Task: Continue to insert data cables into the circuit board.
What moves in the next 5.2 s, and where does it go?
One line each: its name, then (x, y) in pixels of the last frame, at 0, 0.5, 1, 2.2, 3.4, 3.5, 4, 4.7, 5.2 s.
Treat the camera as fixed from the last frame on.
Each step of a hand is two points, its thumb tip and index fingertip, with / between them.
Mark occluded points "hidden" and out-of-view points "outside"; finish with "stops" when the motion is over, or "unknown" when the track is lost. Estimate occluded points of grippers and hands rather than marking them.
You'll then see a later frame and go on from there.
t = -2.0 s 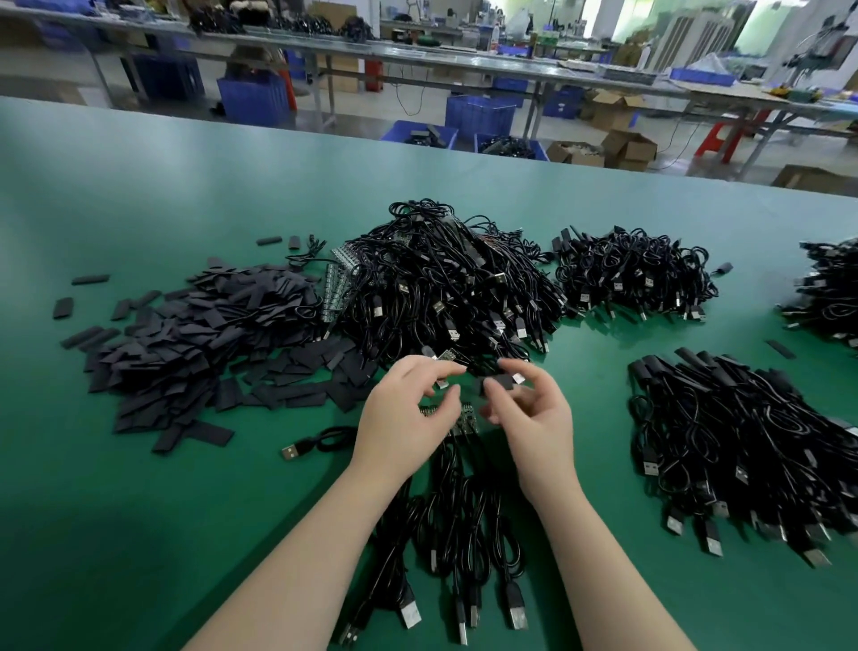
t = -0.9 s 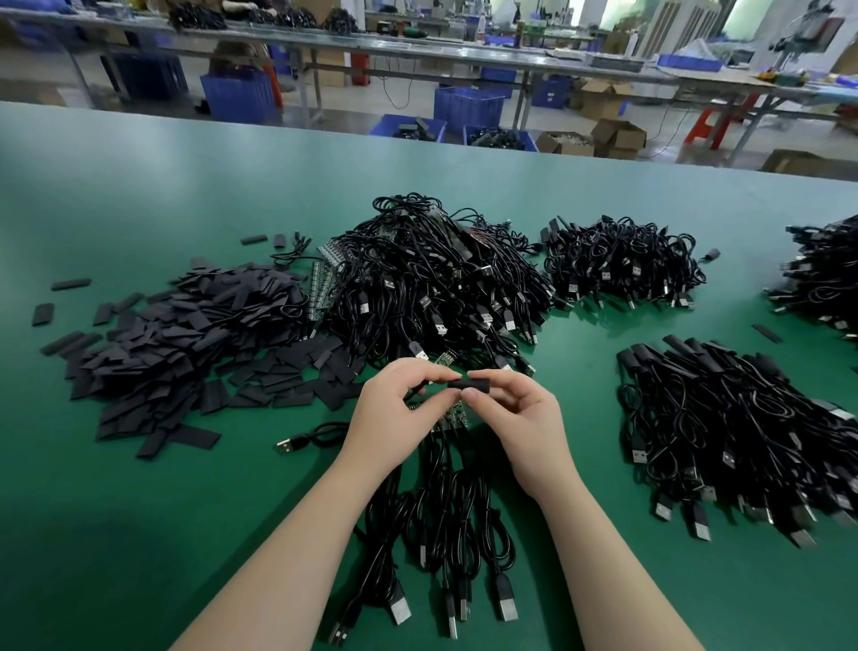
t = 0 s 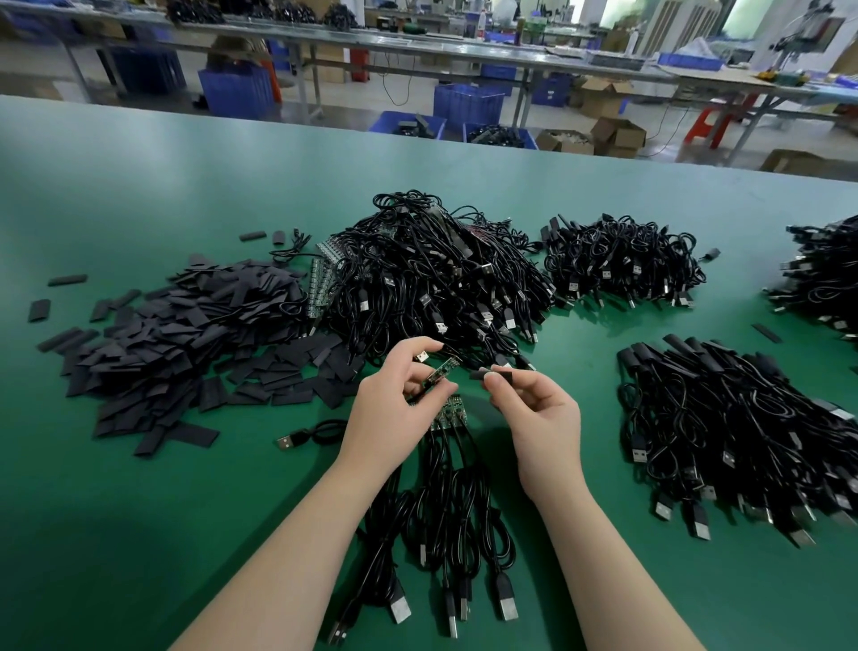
left hand: (453, 383)/(444, 350) (453, 386)/(458, 369) (454, 388)/(462, 370) (458, 390)/(469, 373) (458, 392)/(470, 374) (459, 395)/(471, 374) (463, 394)/(465, 375) (462, 393)/(466, 371) (461, 391)/(462, 378)

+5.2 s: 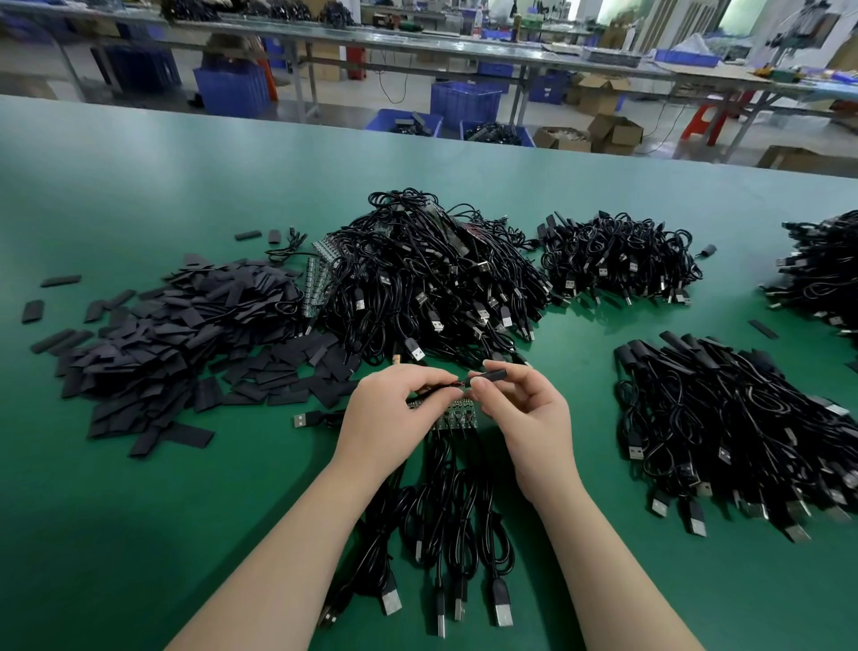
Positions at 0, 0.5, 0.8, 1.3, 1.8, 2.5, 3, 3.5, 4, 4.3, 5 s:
black USB cable with small circuit board: (334, 417) (335, 415) (334, 413) (336, 409) (341, 405) stops
right hand: (473, 380)/(481, 363) (481, 375)/(482, 360) (480, 375)/(482, 361) (479, 377)/(482, 361) (472, 384)/(475, 367) (476, 380)/(478, 371) (466, 383)/(462, 388) (464, 384)/(458, 389) (466, 385)/(462, 386) (462, 387)/(459, 393) (474, 379)/(467, 374)

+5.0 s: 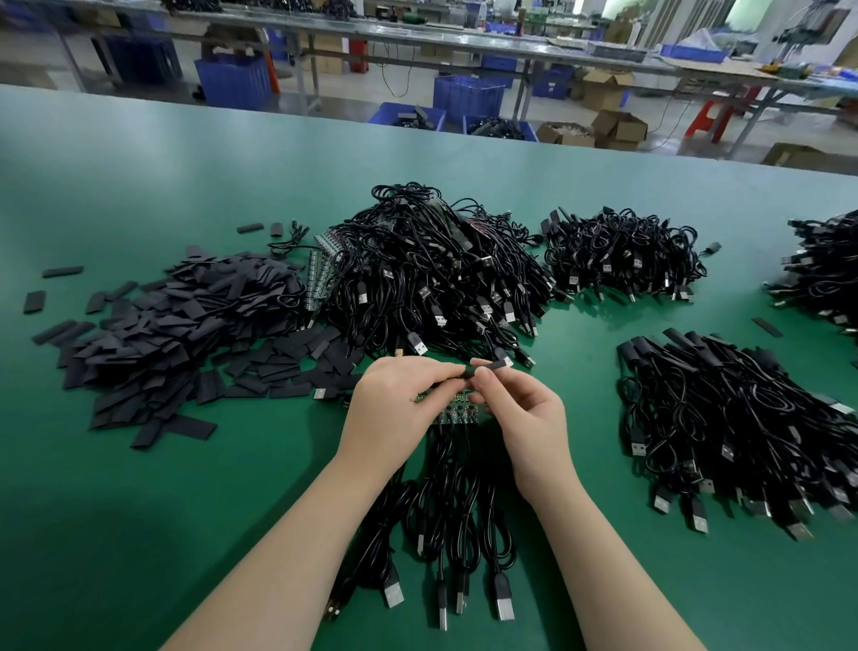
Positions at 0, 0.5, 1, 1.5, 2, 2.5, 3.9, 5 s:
left hand: (459, 379)/(464, 367) (461, 380)/(464, 366) (466, 382)/(465, 360) (456, 378)/(461, 365) (447, 376)/(451, 364) (442, 377)/(447, 365) (454, 384)/(465, 381) (456, 382)/(465, 379)
right hand: (477, 375)/(470, 370) (475, 376)/(468, 378) (481, 370)/(474, 372) (469, 377)/(466, 372) (503, 366)/(498, 351) (494, 370)/(490, 360) (472, 384)/(464, 371) (476, 381)/(481, 357)

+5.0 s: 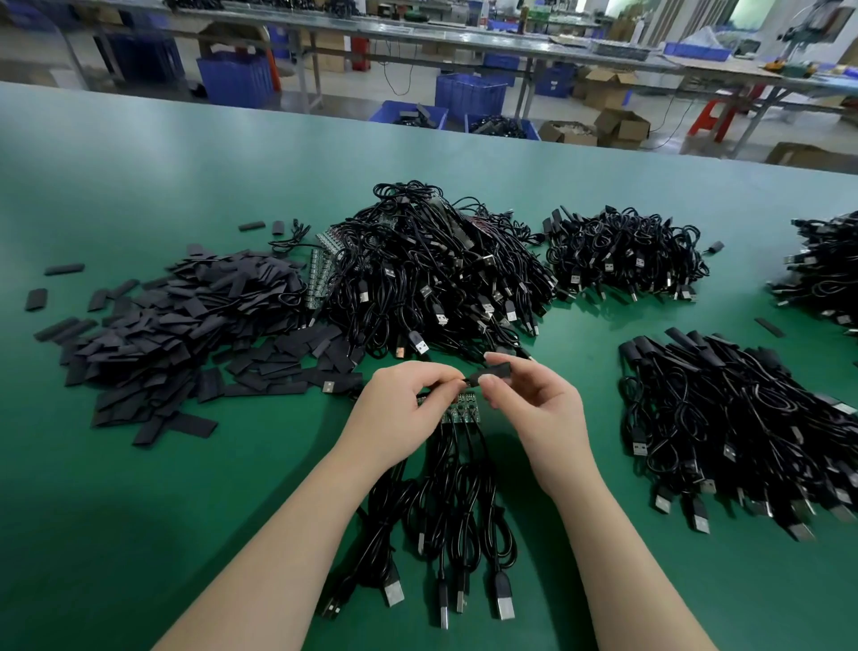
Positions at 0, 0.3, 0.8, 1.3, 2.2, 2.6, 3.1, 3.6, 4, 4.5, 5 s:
black heat-shrink sleeve: (493, 373) (498, 373) (493, 381) (485, 367) (486, 390) (485, 390) (473, 367) (475, 368) (481, 368) (479, 366) (497, 368)
left hand: (457, 381)/(466, 378) (464, 384)/(476, 382) (455, 378)/(470, 382) (456, 374)/(469, 376) (454, 379)/(463, 382) (453, 377)/(465, 380) (444, 364)/(453, 368) (445, 365)/(454, 368) (454, 370)/(461, 373) (458, 373)/(468, 376) (466, 382)/(470, 364)
right hand: (477, 380)/(482, 356) (474, 382)/(478, 370) (468, 387)/(474, 372) (480, 380)/(493, 344) (467, 391)/(468, 378) (467, 391)/(465, 377) (496, 366)/(487, 382) (498, 369)/(491, 386) (495, 367)/(504, 342) (471, 378)/(485, 339) (484, 371)/(481, 363)

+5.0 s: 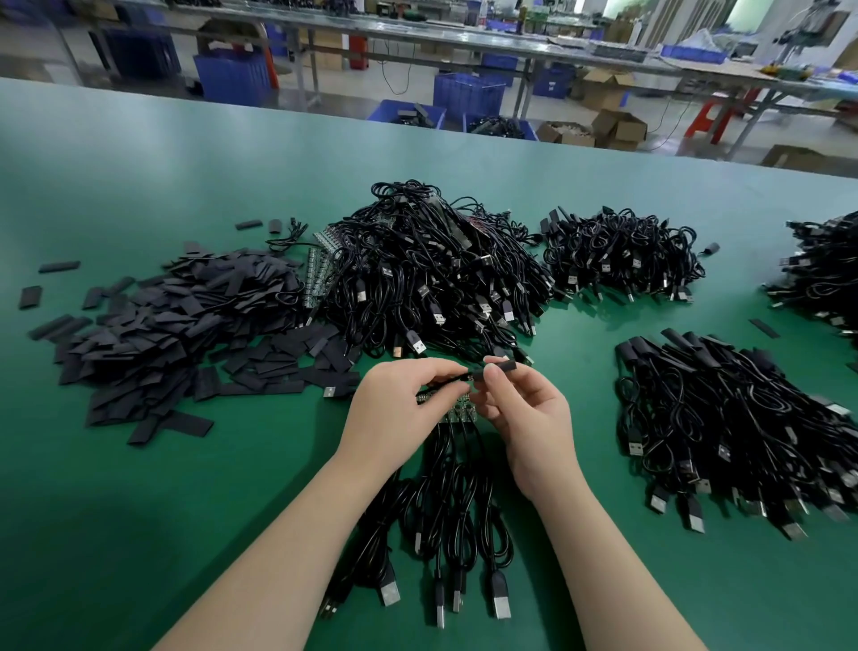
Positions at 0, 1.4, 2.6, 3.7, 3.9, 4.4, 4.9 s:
black heat-shrink sleeve: (495, 368) (491, 372) (490, 369) (490, 372) (490, 373) (484, 368) (479, 359)
left hand: (464, 382)/(467, 364) (458, 379)/(465, 370) (458, 383)/(461, 384) (457, 378)/(463, 375) (457, 373)/(473, 365) (453, 379)/(466, 355) (453, 373)/(458, 351)
right hand: (481, 371)/(478, 363) (469, 373)/(468, 379) (472, 369)/(469, 385) (469, 369)/(467, 383) (468, 370)/(466, 384) (466, 377)/(463, 364) (472, 376)/(473, 361)

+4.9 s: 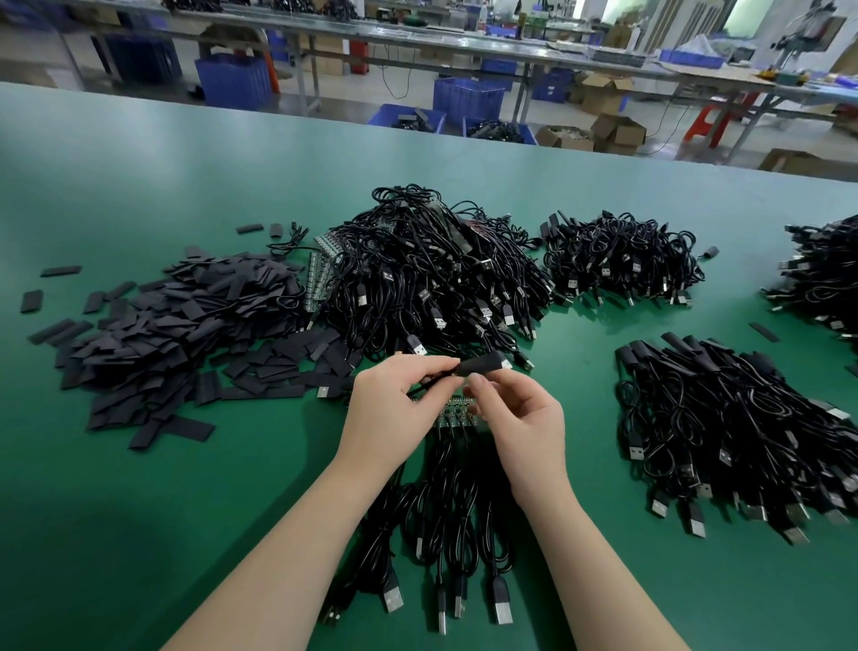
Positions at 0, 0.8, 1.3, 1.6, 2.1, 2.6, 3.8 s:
black USB cable with small circuit board: (343, 392) (343, 412) (344, 411) (344, 407) (347, 398) (348, 395) (343, 391)
left hand: (454, 377)/(459, 356) (453, 390)/(464, 366) (461, 382)/(470, 364) (460, 385)/(463, 373) (458, 384)/(460, 378) (457, 383)/(463, 378) (456, 383)/(457, 370)
right hand: (473, 381)/(474, 365) (482, 387)/(477, 370) (473, 379)/(475, 364) (474, 376)/(474, 368) (470, 378)/(470, 370) (466, 381)/(462, 382) (468, 382)/(465, 388)

